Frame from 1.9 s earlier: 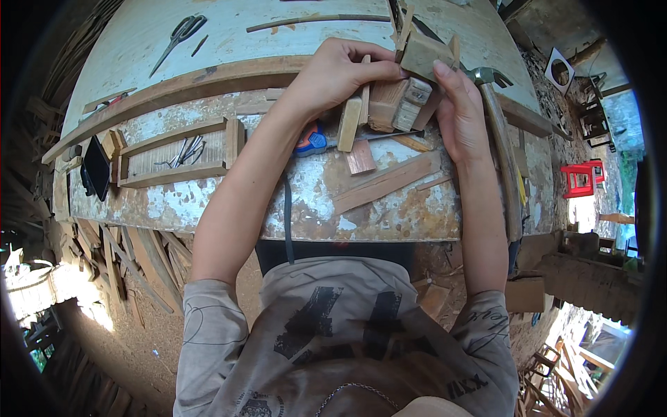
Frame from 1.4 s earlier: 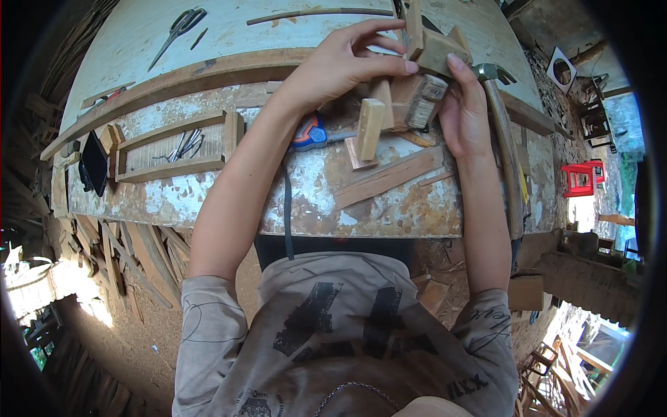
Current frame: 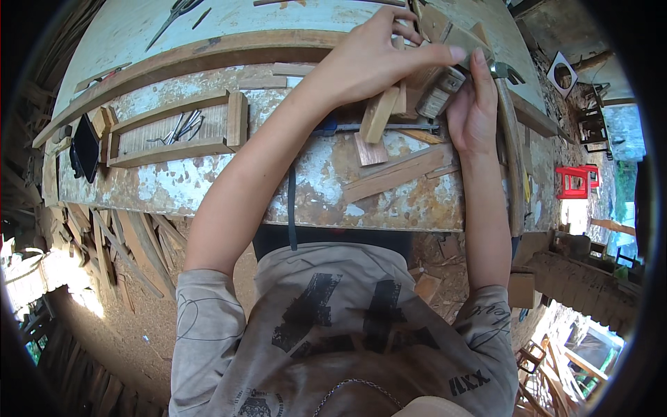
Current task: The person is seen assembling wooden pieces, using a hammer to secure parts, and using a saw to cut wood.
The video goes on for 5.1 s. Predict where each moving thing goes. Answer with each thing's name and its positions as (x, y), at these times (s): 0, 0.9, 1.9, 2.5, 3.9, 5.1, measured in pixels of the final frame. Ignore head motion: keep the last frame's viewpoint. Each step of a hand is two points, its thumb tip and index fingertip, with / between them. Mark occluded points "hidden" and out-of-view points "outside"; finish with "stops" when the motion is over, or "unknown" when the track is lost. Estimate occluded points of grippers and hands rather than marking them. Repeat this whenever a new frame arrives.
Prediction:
wooden block figure assembly: (429, 71) (429, 75) (422, 62) (418, 60) (397, 59) (450, 54)
left hand: (454, 51)/(421, 30) (431, 62)/(435, 56) (421, 51)/(418, 44) (404, 9)/(416, 34) outside outside
right hand: (483, 53)/(456, 35) (479, 59)/(457, 40) (453, 60)/(441, 46) (450, 61)/(441, 50) (423, 71)/(433, 51) (475, 58)/(482, 50)

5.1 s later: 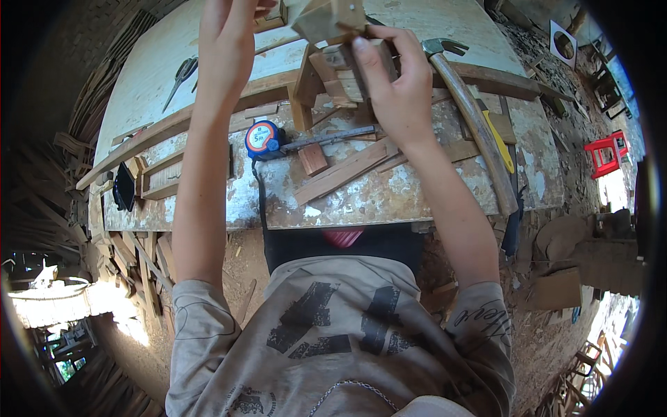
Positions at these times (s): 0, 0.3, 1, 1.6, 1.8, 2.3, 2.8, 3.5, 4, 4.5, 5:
wooden block figure assembly: (338, 56) (349, 52) (347, 58) (343, 75) (347, 58) (346, 59) (343, 64) (325, 71) (329, 68) (341, 66) (343, 64)
left hand: outside (335, 13)/(298, 18) (344, 7)/(342, 3) (288, 29)/(338, 9) (297, 7)/outside outside outside/(323, 2) (353, 39)/(341, 2) (348, 1)/(329, 4) outside/(329, 6) outside
right hand: (356, 48)/(372, 37) (375, 38)/(388, 30) (384, 33)/(373, 33) (381, 38)/(352, 37) (390, 33)/(368, 31) (389, 38)/(377, 37) (377, 45)/(376, 40) (357, 54)/(363, 43) (354, 60)/(366, 46) (349, 64)/(389, 36) (345, 74)/(389, 43)

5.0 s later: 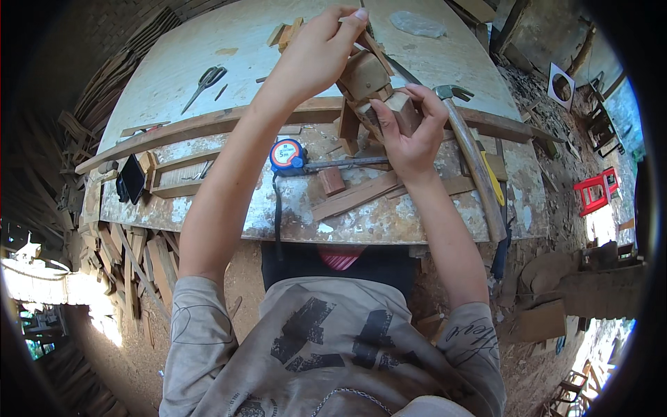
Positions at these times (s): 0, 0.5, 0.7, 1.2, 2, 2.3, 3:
wooden block figure assembly: (373, 99) (376, 101) (369, 103) (363, 104) (362, 103) (390, 84) (390, 95)
left hand: (363, 12)/(360, 18) (370, 20)/(364, 24) (385, 11)/(388, 15) (391, 23)/(392, 23) (369, 30)/(365, 16) (359, 76)/(349, 62) (335, 82)/(350, 84)
right hand: (372, 108)/(414, 87) (375, 102)/(418, 84) (381, 103)/(422, 80) (378, 107)/(416, 81) (388, 96)/(413, 76) (409, 84)/(437, 74) (418, 87)/(443, 76)

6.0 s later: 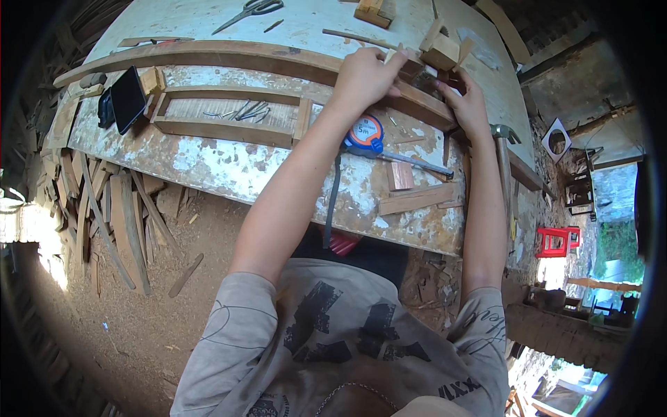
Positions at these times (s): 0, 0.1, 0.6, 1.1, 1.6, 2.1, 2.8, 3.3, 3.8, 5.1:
joined pair of wooden strips: (418, 198) (418, 198) (418, 198) (418, 198) (418, 198) (418, 198) (418, 198) (437, 178) (489, 98) (476, 111)
left hand: (410, 56)/(394, 73) (404, 55)/(390, 74) (405, 61)/(398, 71) (349, 27)/(365, 36) (335, 31)/(351, 26) (360, 28)/(375, 26) (416, 52)/(421, 59) (424, 53)/(432, 66) (471, 115)/(456, 117) (475, 130)/(451, 128)
right hand: (440, 85)/(446, 71) (436, 84)/(444, 68) (436, 85)/(445, 68) (435, 81)/(447, 67) (434, 83)/(450, 65) (497, 111)/(504, 96) (463, 209)/(473, 189) (457, 203)/(465, 179) (492, 106)/(485, 98) (482, 119)/(473, 104)

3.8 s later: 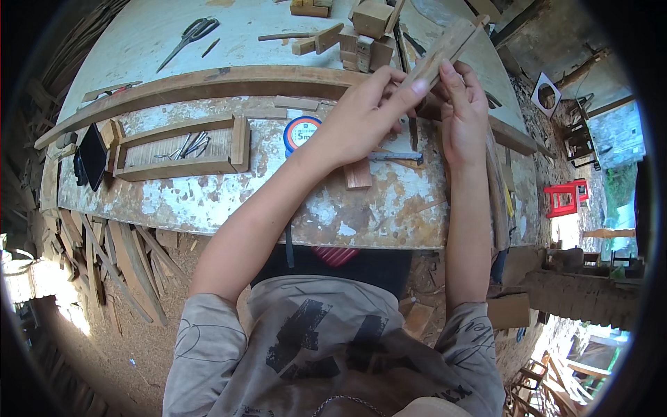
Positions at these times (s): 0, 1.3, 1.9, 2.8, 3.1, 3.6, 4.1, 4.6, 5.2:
joined pair of wooden strips: (442, 58) (432, 78) (430, 82) (410, 68) (414, 74) (417, 81) (426, 72) (450, 82) (455, 88)
claw hammer with wooden handle: (496, 169) (496, 169) (496, 169) (496, 169) (494, 147) (487, 150) (499, 138) (538, 135) (557, 155)
left hand: (421, 85)/(411, 91) (431, 101)/(409, 105) (427, 105)/(403, 107) (411, 84)/(393, 107) (409, 89)/(387, 99) (407, 77)/(399, 114) (413, 79)/(405, 113) (425, 84)/(418, 126) (425, 97)/(423, 113)
right hand: (449, 67)/(441, 60) (444, 85)/(431, 71) (441, 84)/(431, 70) (448, 76)/(438, 67) (480, 127)/(502, 118) (474, 134)/(493, 128) (496, 136)/(508, 126) (555, 129)/(528, 112) (580, 165)/(534, 140)

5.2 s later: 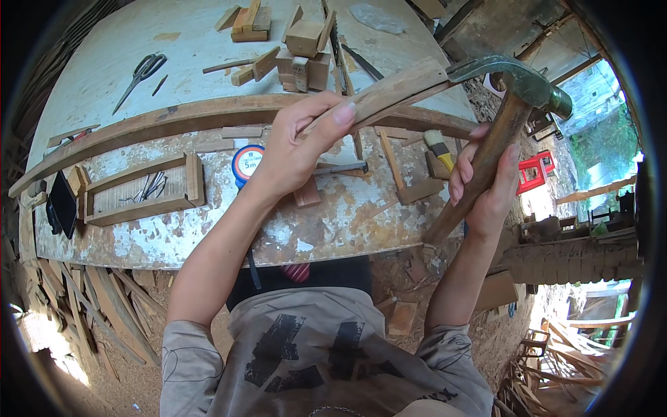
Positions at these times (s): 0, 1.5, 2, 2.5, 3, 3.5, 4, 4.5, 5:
joined pair of wooden strips: (384, 97) (391, 106) (392, 124) (399, 115) (402, 124) (391, 119) (395, 122) (391, 120) (383, 115)
claw hammer with wooden handle: (497, 140) (509, 151) (525, 155) (509, 155) (512, 161) (507, 155) (493, 162) (495, 166) (488, 163)
left hand: (353, 113)/(357, 126) (352, 116)/(354, 142) (363, 134)/(358, 141) (370, 134)/(362, 150) (382, 141)/(364, 158) (370, 130)/(356, 148) (379, 139)/(363, 157) (370, 130)/(357, 147) (363, 124)/(345, 149)
right hand: (524, 145)/(474, 130) (537, 145)/(491, 147) (544, 143)/(510, 160) (533, 139)/(492, 150) (528, 145)/(493, 159) (522, 133)/(491, 152) (511, 142)/(477, 159) (510, 146)/(478, 163) (503, 142)/(473, 161)

